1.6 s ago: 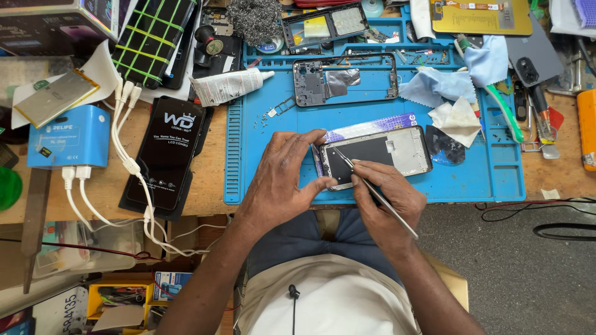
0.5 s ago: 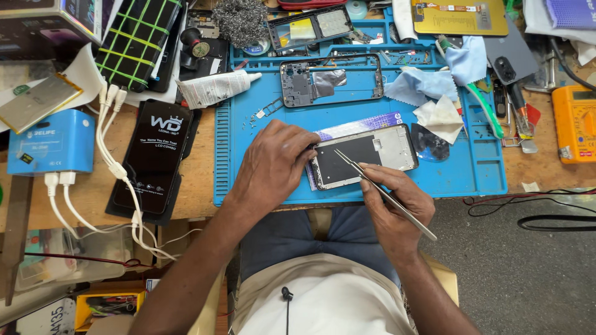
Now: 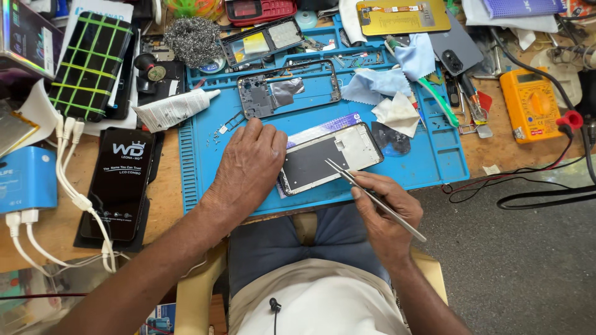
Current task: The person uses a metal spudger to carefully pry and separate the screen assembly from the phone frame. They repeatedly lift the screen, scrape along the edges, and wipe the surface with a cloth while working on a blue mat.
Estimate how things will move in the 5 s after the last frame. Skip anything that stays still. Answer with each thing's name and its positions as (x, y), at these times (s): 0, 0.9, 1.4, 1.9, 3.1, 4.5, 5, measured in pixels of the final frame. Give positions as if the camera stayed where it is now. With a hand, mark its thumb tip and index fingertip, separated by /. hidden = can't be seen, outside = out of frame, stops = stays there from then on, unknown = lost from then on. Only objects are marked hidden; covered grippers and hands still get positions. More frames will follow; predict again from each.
metal tweezers: (375, 200) (371, 211) (417, 224) (405, 171) (390, 157) stops
phone frame with silver and black plate: (330, 159) (330, 159) (330, 159) (328, 153) (319, 143) (317, 147) (316, 149)
left hand: (271, 151)/(273, 148) (229, 192)/(225, 176) (257, 225)/(259, 237) (343, 184)/(341, 128) (327, 171)/(329, 131) (327, 175)/(329, 134) (326, 176)/(328, 136)
right hand: (356, 189)/(359, 177) (352, 210)/(350, 196) (385, 206)/(369, 206) (384, 154)/(391, 140) (367, 143)/(369, 128) (372, 147)/(372, 132) (371, 145)/(369, 131)

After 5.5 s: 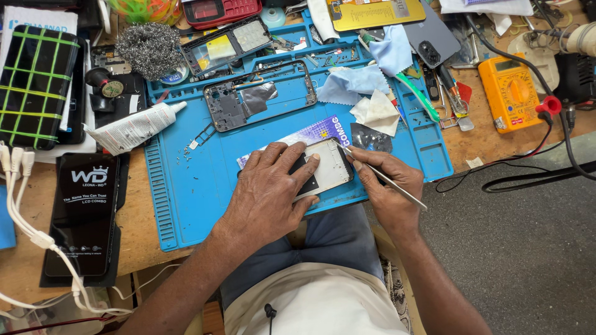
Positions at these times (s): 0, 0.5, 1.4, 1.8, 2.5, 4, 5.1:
metal tweezers: (384, 178) (384, 178) (403, 187) (428, 195) (373, 188) (340, 196) (343, 204)
phone frame with silver and black plate: (300, 175) (299, 178) (316, 197) (318, 198) (316, 194) (294, 197) (298, 203)
left hand: (314, 203)/(313, 159) (315, 206)/(314, 163) (330, 220)/(331, 184) (342, 162)/(357, 151) (338, 157)/(347, 145) (228, 190)/(243, 184) outside
right hand: (356, 165)/(355, 149) (357, 166)/(355, 152) (371, 177)/(366, 167) (401, 181)/(400, 166) (359, 174)/(360, 153) (341, 187)/(334, 161) (343, 194)/(336, 168)

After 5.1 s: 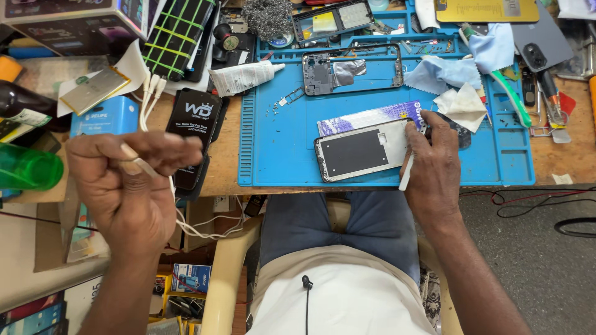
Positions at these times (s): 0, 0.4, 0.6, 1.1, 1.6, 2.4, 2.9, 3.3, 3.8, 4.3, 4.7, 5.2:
metal tweezers: (410, 160) (473, 170) (490, 194) (469, 205) (491, 190) (530, 215) (524, 222) (487, 223) (426, 244) (422, 250) (522, 220) (458, 159)
left hand: (144, 156)/(139, 155) (228, 183)/(228, 176) (238, 183)/(251, 180) (232, 216)/(218, 234) (183, 238)/(197, 246) (350, 183)/(355, 179) (394, 162)/(387, 148) (399, 189)/(415, 197) (379, 195)/(377, 210) (380, 202)/(380, 216) (377, 241)/(383, 223) (371, 175)/(371, 120)
right hand: (411, 151)/(411, 123) (456, 143)/(461, 125) (474, 176)/(476, 158) (455, 196)/(460, 172) (480, 175)/(475, 159) (519, 200)/(517, 179) (531, 214)/(507, 190) (478, 213)/(463, 198) (447, 242)/(441, 221) (401, 241)/(403, 222) (495, 207)/(494, 193) (431, 136)/(442, 123)

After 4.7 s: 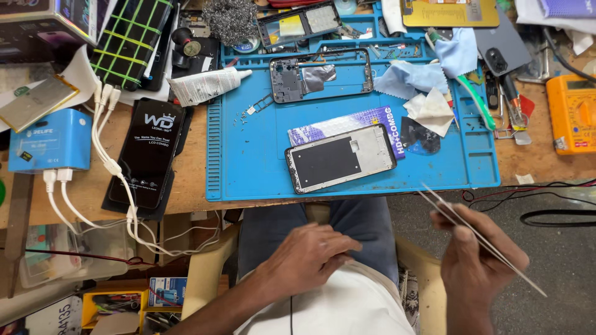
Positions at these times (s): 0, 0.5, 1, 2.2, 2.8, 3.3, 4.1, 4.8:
metal tweezers: (482, 240) (422, 180) (405, 159) (387, 166) (405, 155) (406, 155) (408, 154) (404, 150)
phone frame with silver and black plate: (341, 158) (338, 160) (334, 149) (329, 150) (329, 152) (329, 152) (332, 152) (332, 148)
left hand: (348, 260)/(353, 241) (338, 197)/(336, 140) (336, 172)/(330, 127) (332, 176)/(325, 131) (331, 177)/(323, 134) (329, 179)/(323, 134) (331, 178)/(325, 133) (331, 174)/(325, 129)
right hand: (458, 226)/(456, 212) (395, 157)/(405, 144) (383, 139)/(392, 127) (369, 141)/(374, 127) (379, 137)/(382, 124) (378, 135)/(380, 124) (386, 135)/(391, 123) (384, 131)/(388, 122)

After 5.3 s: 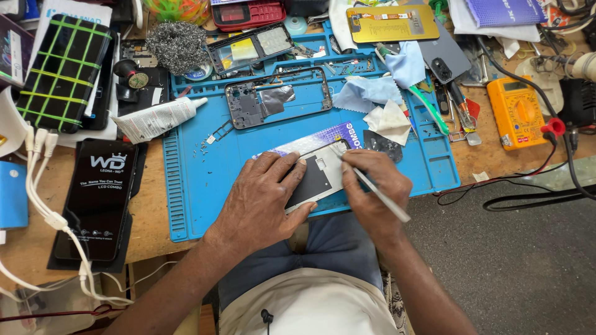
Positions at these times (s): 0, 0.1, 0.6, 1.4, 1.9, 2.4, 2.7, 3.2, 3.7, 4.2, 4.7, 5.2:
metal tweezers: (371, 184) (372, 185) (369, 187) (354, 138) (343, 139) (346, 134) (346, 135) (368, 126) (381, 163) (354, 151) (346, 153) (342, 158)
phone frame with silver and black plate: (305, 178) (305, 179) (304, 179) (299, 182) (294, 184) (295, 184) (296, 185) (297, 184) (294, 160) (293, 145) stops
purple and white HD+ combo card: (306, 144) (306, 144) (306, 144) (306, 144) (306, 144) (306, 144) (306, 144) (306, 144) (299, 135) (297, 126) stops
left hand: (311, 208)/(298, 163) (312, 209)/(299, 164) (311, 208)/(298, 164) (307, 209)/(294, 165) (302, 211)/(289, 166) (302, 212)/(289, 168) (303, 212)/(290, 169) (302, 211)/(290, 167) (298, 192)/(287, 152) (298, 174)/(288, 135) stops
right hand: (347, 164)/(348, 155) (346, 165)/(348, 155) (339, 165)/(340, 156) (329, 146)/(333, 136) (317, 146)/(322, 135) (321, 143)/(327, 133) (324, 145)/(328, 134) (332, 140)/(336, 131) (346, 149)/(353, 138) (325, 136)/(328, 123) (319, 138)/(321, 123) (315, 142)/(317, 128)

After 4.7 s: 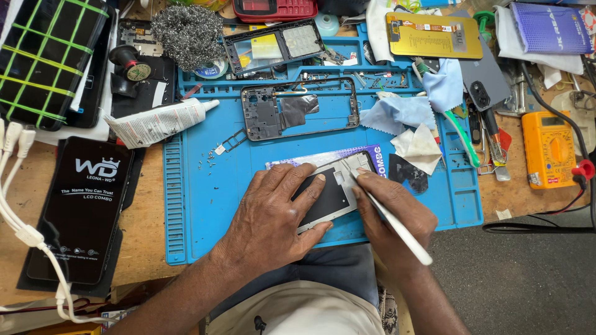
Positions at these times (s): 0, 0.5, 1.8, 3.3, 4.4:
metal tweezers: (389, 217) (386, 223) (399, 220) (494, 230) (505, 238)
phone frame with silver and black plate: (324, 193) (325, 197) (326, 201) (354, 215) (370, 220)
left hand: (327, 227)/(317, 180) (327, 232)/(318, 184) (328, 238)/(322, 189) (384, 191)/(391, 176) (422, 176)/(412, 173)
right hand: (357, 190)/(362, 176) (352, 196)/(359, 183) (373, 189)/(381, 177) (464, 209)/(474, 195) (477, 214)/(483, 202)

